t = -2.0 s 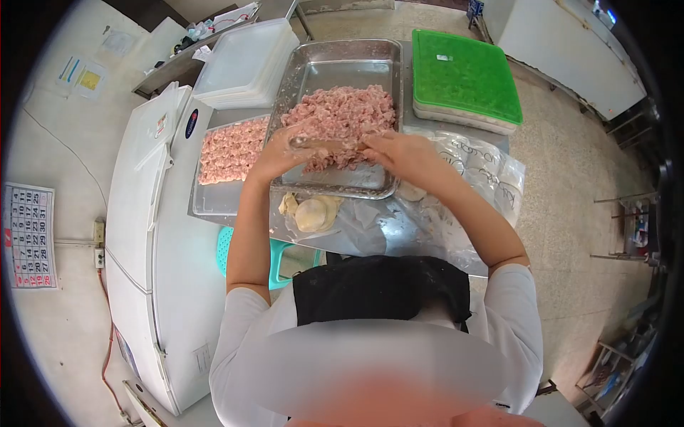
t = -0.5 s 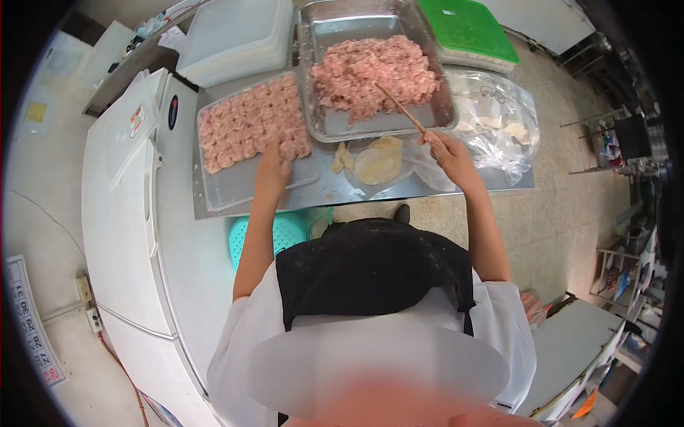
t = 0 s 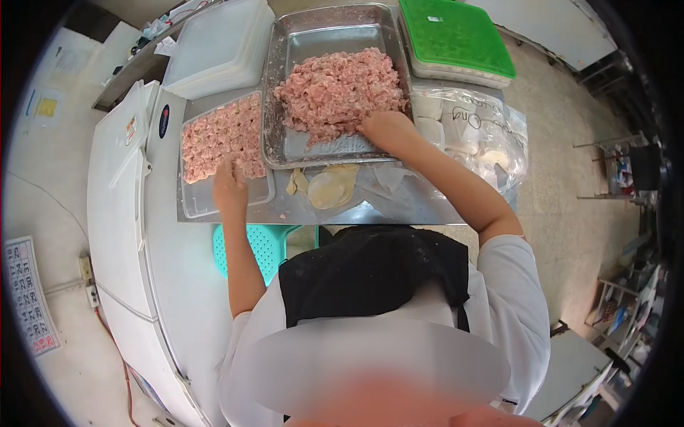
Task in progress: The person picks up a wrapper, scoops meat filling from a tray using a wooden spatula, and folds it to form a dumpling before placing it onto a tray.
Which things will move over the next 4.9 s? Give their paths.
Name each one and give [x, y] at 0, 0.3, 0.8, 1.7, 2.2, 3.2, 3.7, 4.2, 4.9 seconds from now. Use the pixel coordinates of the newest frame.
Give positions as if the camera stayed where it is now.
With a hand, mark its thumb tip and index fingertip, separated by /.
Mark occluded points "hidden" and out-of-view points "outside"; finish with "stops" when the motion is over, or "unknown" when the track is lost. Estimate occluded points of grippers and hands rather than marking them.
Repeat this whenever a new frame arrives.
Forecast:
wooden spatula: [353, 143] [359, 145] [363, 150] [303, 111] [338, 101] [335, 99] [356, 94] [343, 108] [321, 122]
round dumpling wrapper: hidden [340, 184] [329, 185] [280, 114] [295, 110] [311, 102] [313, 113] [293, 124] [233, 178]
left hand: [241, 168]/[236, 155] [329, 192]/[327, 183] [315, 187]/[315, 182] [246, 107]/[270, 94] [256, 100]/[290, 84] [326, 112]/[314, 103] [331, 126]/[321, 102] [315, 135]/[306, 116] [238, 182]/[221, 162]
right hand: [364, 127]/[376, 130] [363, 146]/[374, 145] [374, 147]/[384, 151] [330, 129]/[326, 124] [375, 115]/[374, 104] [386, 101]/[379, 93] [390, 105]/[381, 94] [383, 111]/[375, 101] [331, 130]/[330, 127]

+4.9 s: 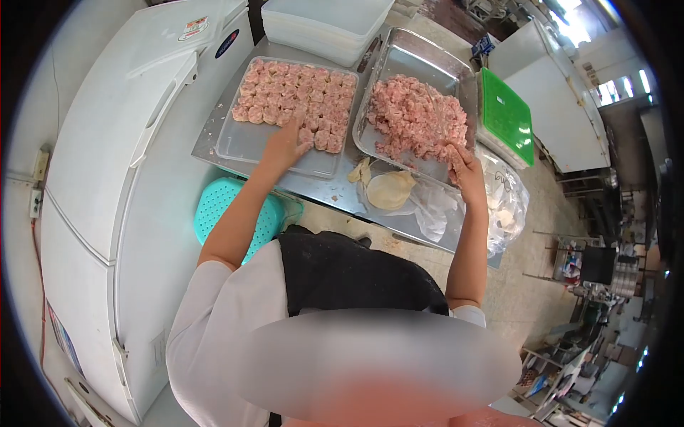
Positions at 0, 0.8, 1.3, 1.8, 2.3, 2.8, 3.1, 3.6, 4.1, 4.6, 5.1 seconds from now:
wooden spatula: [440, 139] [426, 153] [417, 162] [427, 162] [421, 134] [444, 133] [455, 137] [466, 145] [465, 141] [460, 149] [403, 138]
round dumpling wrapper: hidden [398, 190] [404, 190] [356, 137] [369, 116] [414, 111] [420, 118] [447, 135] [420, 129] [426, 129] [332, 121]
left hand: [310, 145]/[301, 116] [385, 200]/[389, 186] [393, 190]/[393, 183] [345, 132]/[339, 124] [355, 106]/[362, 103] [394, 88]/[421, 91] [415, 96]/[428, 97] [456, 154]/[457, 129] [432, 146]/[422, 119] [439, 146]/[432, 124] [345, 143]/[334, 109]
right hand: [449, 149]/[441, 146] [450, 155]/[451, 158] [438, 169]/[436, 169] [447, 159]/[452, 163] [431, 149]/[424, 156] [470, 155]/[466, 143] [482, 157]/[478, 147] [486, 162]/[477, 154] [483, 152]/[481, 145] [486, 164]/[483, 152] [431, 159]/[428, 146]

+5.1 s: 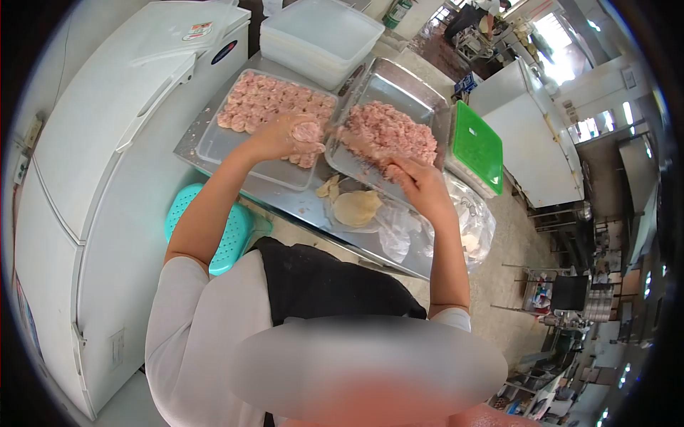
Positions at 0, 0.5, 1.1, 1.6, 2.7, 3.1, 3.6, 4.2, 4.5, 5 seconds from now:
wooden spatula: [369, 152] [381, 179] [429, 182] hidden [385, 185] [401, 141] [419, 149] [441, 168] [437, 157] [433, 168]
round dumpling wrapper: [307, 132] [262, 140] [267, 143] stops
round dumpling wrapper: hidden hidden hidden [366, 208] [321, 150] [388, 125] [382, 136] [417, 152] [400, 145] [408, 153]
left hand: [315, 153]/[310, 122] [264, 154]/[262, 125] [291, 159]/[293, 133] [361, 214]/[363, 206] [319, 143]/[318, 138] [373, 104]/[387, 108] [362, 107]/[394, 115] [425, 166]/[431, 150] [411, 156]/[407, 145] [418, 169]/[415, 144]
right hand: [393, 171]/[392, 161] [390, 207]/[387, 200] [439, 186]/[446, 195] [438, 188]/[439, 190] [396, 188]/[401, 195] [408, 155]/[401, 151] [435, 181]/[436, 170] [457, 187]/[446, 181] [447, 177]/[444, 166] [453, 190]/[445, 180]

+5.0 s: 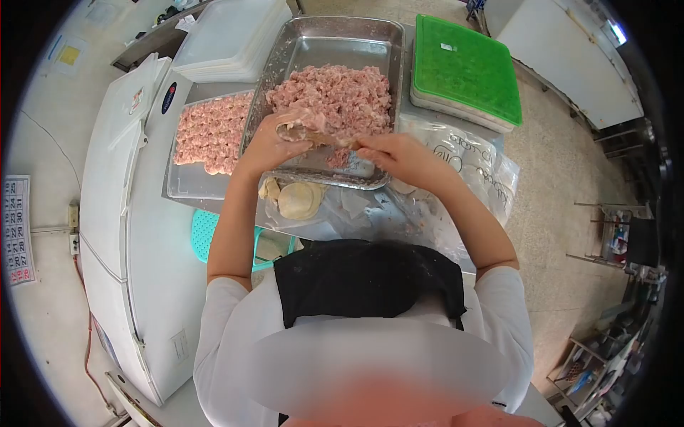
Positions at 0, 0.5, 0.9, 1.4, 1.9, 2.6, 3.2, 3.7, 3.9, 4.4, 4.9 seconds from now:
wooden spatula: [321, 138] [354, 137] [250, 148] [262, 154] [277, 153] [355, 147] [358, 149] [330, 175] [303, 153] [299, 134] [355, 122]
round dumpling wrapper: [292, 131] [278, 128] [220, 138] [185, 164] [203, 167] stops
round dumpling wrapper: hidden hidden hidden hidden hidden [292, 204] [295, 201] [234, 149] [251, 142] [270, 124] [293, 121]
left hand: [308, 146]/[306, 111] [287, 140]/[292, 125] [230, 157]/[231, 133] [188, 172]/[181, 151] [205, 173]/[191, 152] [288, 188]/[288, 173] [284, 201]/[285, 192] [222, 145]/[227, 136] [234, 132]/[249, 123] [232, 112]/[274, 100] [285, 115]/[292, 90]
right hand: [366, 156]/[359, 143] [383, 149]/[388, 141] [270, 168]/[278, 153] [266, 184]/[272, 173] [283, 183]/[288, 176] [373, 162]/[379, 161] [379, 155]/[387, 157] [342, 179]/[354, 180] [317, 165]/[319, 170] [332, 153]/[332, 141] [382, 129]/[379, 122]

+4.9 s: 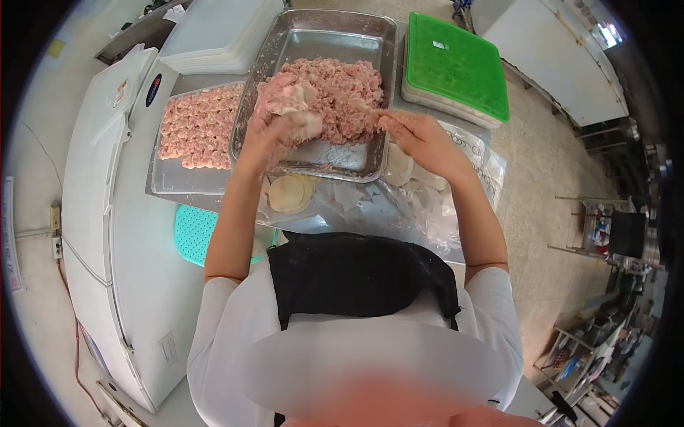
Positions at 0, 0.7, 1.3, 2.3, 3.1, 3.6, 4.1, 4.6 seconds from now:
wooden spatula: [358, 114] [353, 111] [281, 142] [254, 160] [328, 172] [316, 171] [305, 170] [271, 159]
round dumpling wrapper: [296, 111] [297, 110] [259, 135] [178, 166] stops
round dumpling wrapper: hidden hidden hidden hidden [289, 194] [285, 195] [223, 148] [209, 132]
left hand: [289, 105]/[293, 80] [311, 125]/[305, 109] [276, 152]/[270, 119] [181, 173]/[171, 155] [283, 204]/[282, 195] [270, 190]/[272, 186] [209, 149]/[210, 139] [199, 131]/[206, 122]
right hand: [385, 122]/[380, 115] [383, 123]/[378, 113] [327, 152]/[332, 138] [261, 192]/[263, 184] [359, 179]/[363, 180] [362, 137]/[364, 138] [329, 176]/[334, 173] [286, 162]/[296, 164]

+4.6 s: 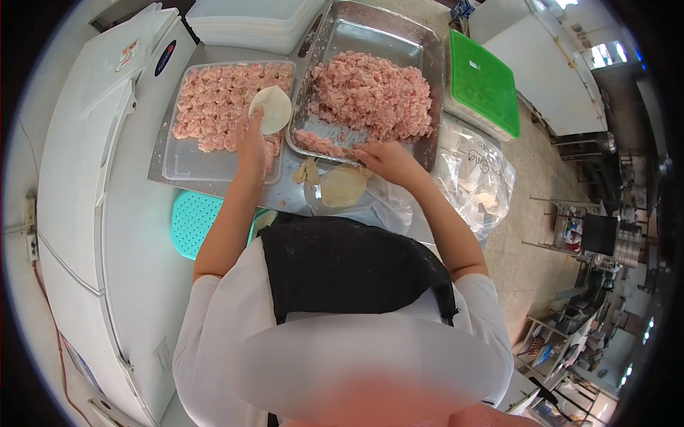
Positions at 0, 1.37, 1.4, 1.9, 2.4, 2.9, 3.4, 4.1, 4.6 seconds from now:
wooden spatula: [340, 151] [439, 124] [434, 122] [404, 113] [420, 124] [381, 129] [246, 136] [354, 151] [387, 167]
round dumpling wrapper: [270, 110] [412, 108] [411, 109] [381, 99] [390, 118] [309, 121] [192, 138] [194, 141] [196, 147]
left hand: [260, 107]/[263, 98] [419, 125]/[416, 89] [420, 131]/[419, 97] [393, 123]/[379, 108] [396, 135]/[394, 102] [327, 138]/[326, 106] [210, 159]/[211, 121] [203, 143]/[186, 120] [332, 188]/[333, 175]
right hand: [360, 155]/[364, 158] [463, 145]/[449, 145] [462, 146]/[448, 145] [428, 134]/[424, 121] [453, 148]/[447, 137] [412, 159]/[409, 144] [288, 161]/[290, 144] [368, 176]/[370, 169] [414, 174]/[416, 177]

